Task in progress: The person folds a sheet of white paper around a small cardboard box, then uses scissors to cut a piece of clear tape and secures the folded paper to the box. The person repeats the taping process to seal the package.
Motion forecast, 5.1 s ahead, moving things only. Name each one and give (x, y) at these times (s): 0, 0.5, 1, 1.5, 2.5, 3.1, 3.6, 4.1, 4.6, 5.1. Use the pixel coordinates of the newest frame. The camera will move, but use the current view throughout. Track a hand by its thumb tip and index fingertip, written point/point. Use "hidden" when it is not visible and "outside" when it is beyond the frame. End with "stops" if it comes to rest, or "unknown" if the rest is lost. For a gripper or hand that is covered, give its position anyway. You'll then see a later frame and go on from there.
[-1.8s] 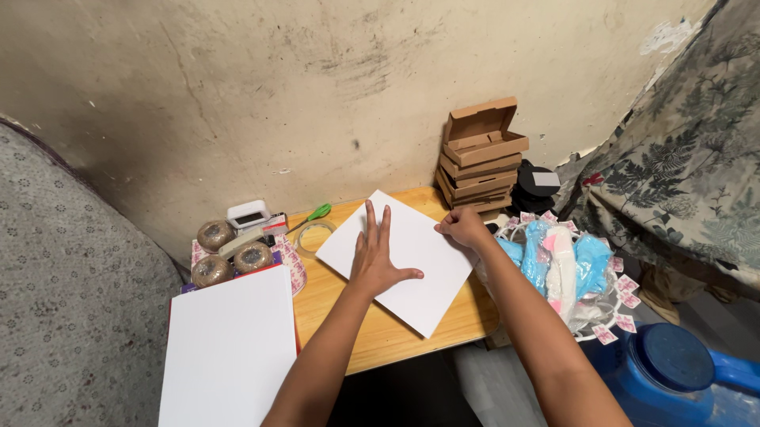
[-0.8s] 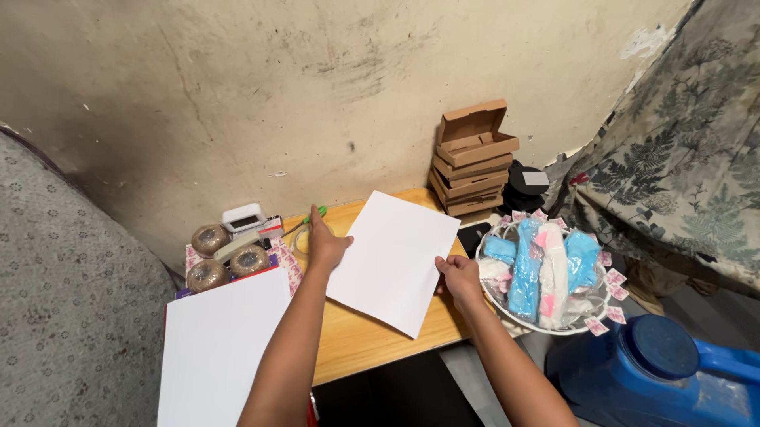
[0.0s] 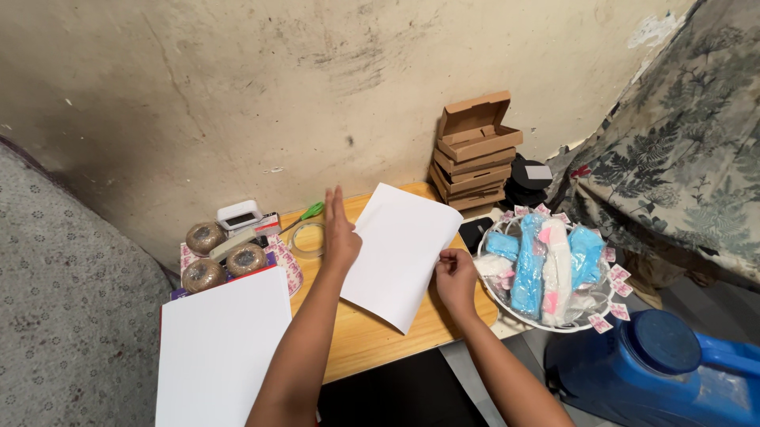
white paper sheet: (397, 255) (399, 258) (397, 256) (397, 251) (387, 271) (398, 255) (403, 254) (407, 248) stops
left hand: (346, 233)/(338, 182) (386, 245)/(356, 190) (395, 245)/(357, 184) (417, 270)/(376, 188) (414, 269)/(383, 196) (414, 273)/(381, 198) (417, 277)/(386, 202) (430, 278)/(384, 207) (428, 277)/(392, 211) (428, 279)/(392, 211)
right hand: (439, 262)/(443, 256) (426, 278)/(442, 251) (431, 264)/(432, 265) (437, 253)/(456, 238) (367, 192)/(375, 192) (450, 242)/(469, 227) (439, 268)/(473, 252) (436, 267)/(468, 255) (442, 273)/(471, 259) (440, 274)/(470, 257)

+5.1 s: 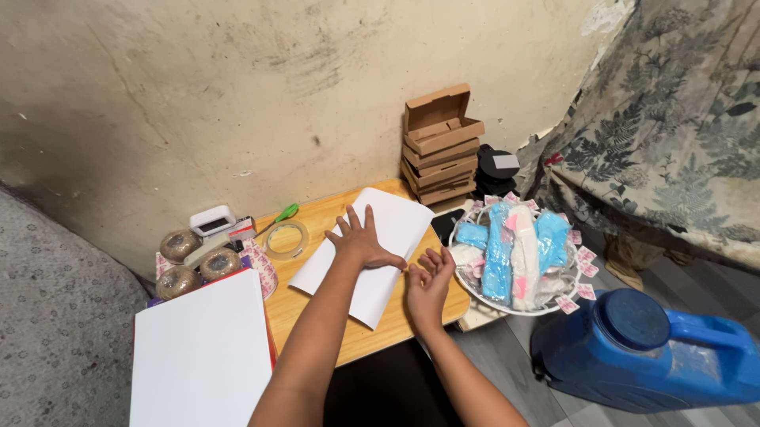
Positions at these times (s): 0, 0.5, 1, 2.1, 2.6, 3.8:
white paper sheet: (384, 242) (372, 252) (365, 251) (369, 248) stops
left hand: (402, 271)/(365, 206) (363, 225)/(344, 209) (337, 231)/(339, 223) (351, 234)/(334, 228) (355, 242)/(340, 230) (361, 238)/(336, 229)

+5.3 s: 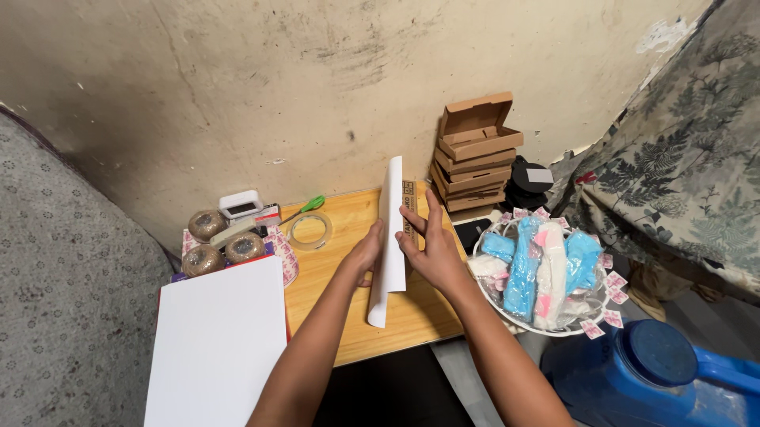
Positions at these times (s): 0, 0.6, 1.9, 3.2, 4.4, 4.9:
small printed cardboard box: (410, 213) (403, 217) (402, 222) (400, 230) stops
white paper sheet: (217, 345) (217, 345) (217, 345) (217, 345) (203, 366) (203, 366)
left hand: (379, 223)/(393, 243) (384, 217)/(380, 206) (394, 234)/(394, 203) (312, 228)/(295, 215) (277, 273)/(279, 270) (280, 268)/(271, 259)
right hand: (398, 234)/(432, 189) (390, 239)/(425, 193) (413, 226)/(442, 200) (392, 214)/(442, 190) stops

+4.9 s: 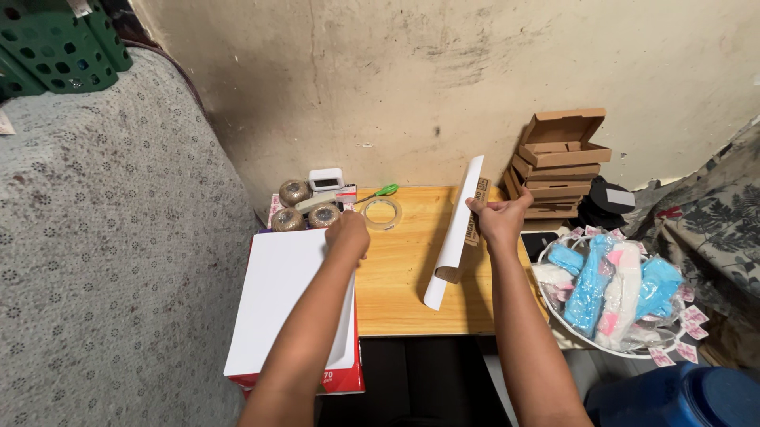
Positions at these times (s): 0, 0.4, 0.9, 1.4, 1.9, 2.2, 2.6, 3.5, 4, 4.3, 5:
white paper sheet: (456, 230) (456, 230) (431, 299) (434, 294) (433, 296) (435, 295) (436, 292) (441, 285) (442, 282) (439, 284) (439, 290)
white paper sheet: (284, 298) (329, 266) (467, 233) (476, 217) (481, 221) (476, 214) (485, 219) (492, 224) (483, 203) (498, 211) (516, 226)
left hand: (358, 232)/(350, 223) (360, 204)/(364, 199) (502, 184)/(520, 175) (475, 181)/(465, 195) (460, 203)/(470, 180) (465, 206)/(464, 196) (468, 213)/(470, 194) (443, 201)/(471, 198) (468, 203)/(476, 202) (472, 212)/(482, 211) (472, 217)/(480, 205)
right hand: (471, 202)/(526, 188) (470, 201)/(526, 188) (490, 195)/(518, 187) (490, 200)/(496, 196) (489, 201)/(481, 201) (494, 200)/(481, 202) (507, 208)/(495, 202) (547, 227)/(596, 216) (587, 220)/(561, 219) (561, 212)/(527, 198) (585, 249)/(546, 217)

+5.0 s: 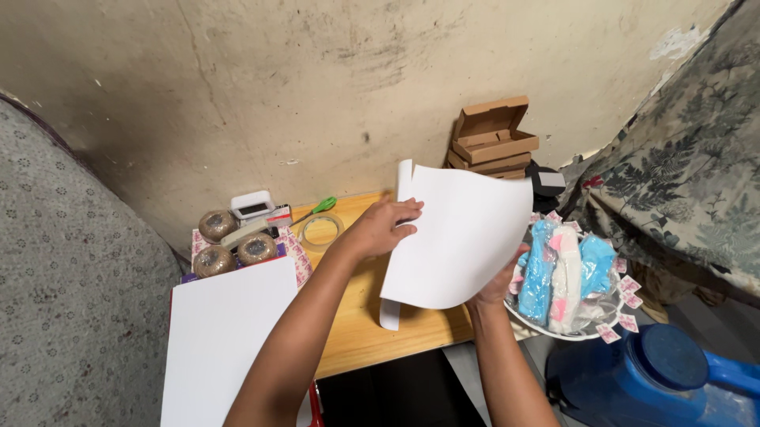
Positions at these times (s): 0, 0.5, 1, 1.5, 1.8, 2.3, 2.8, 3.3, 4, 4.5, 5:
white paper sheet: (389, 313) (393, 314) (392, 309) (399, 252) (399, 268) (395, 250) (403, 255) (404, 246) (404, 246) (400, 247) (399, 250)
small printed cardboard box: hidden hidden hidden (416, 190) (415, 207) (415, 197) (423, 219) (421, 221) hidden hidden hidden
white paper sheet: (456, 235) (457, 240) (474, 236) (487, 228) (496, 226) (509, 219) (514, 218) (517, 214) (485, 225) stops
left hand: (411, 229)/(418, 214) (418, 234)/(407, 211) (412, 226)/(405, 213) (405, 224)/(405, 213) (433, 226)/(405, 228) (424, 223)/(410, 227) (415, 217)/(407, 224) (411, 240)/(405, 216) (397, 221)/(409, 217) (403, 218)/(413, 195) (413, 239)/(412, 209)
right hand: (525, 249)/(484, 216) (540, 216)/(511, 214) (514, 207)/(582, 173) (526, 197)/(592, 165) (539, 195)/(607, 163) (550, 187)/(623, 154) (557, 185)/(629, 157) (553, 183)/(607, 159) (514, 195)/(565, 171) stops

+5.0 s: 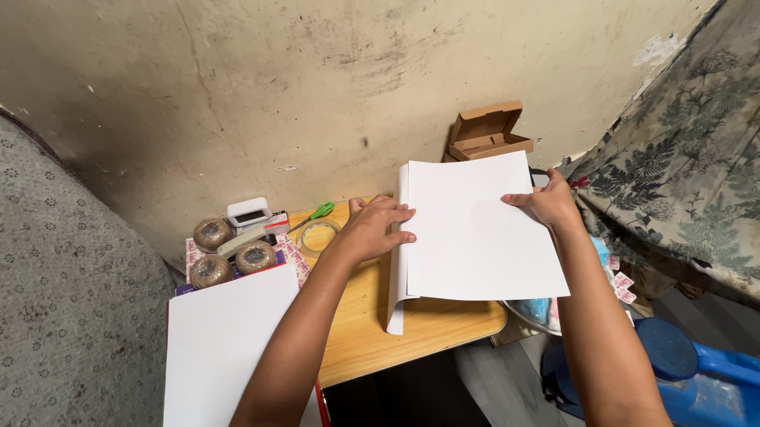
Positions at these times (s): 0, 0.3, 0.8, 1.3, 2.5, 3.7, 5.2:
white paper sheet: (477, 228) (479, 229) (480, 229) (480, 231) (475, 238) (476, 240) (429, 258)
left hand: (414, 243)/(412, 214) (415, 244)/(411, 217) (415, 248)/(411, 222) (415, 249)/(411, 223) (414, 251)/(410, 223) (414, 256)/(412, 211) (415, 254)/(398, 178)
right hand: (505, 199)/(554, 171) (507, 200)/(553, 172) (507, 202)/(552, 175) (507, 201)/(544, 175) (502, 212)/(533, 189) (503, 212)/(550, 185) (426, 196)/(417, 202)

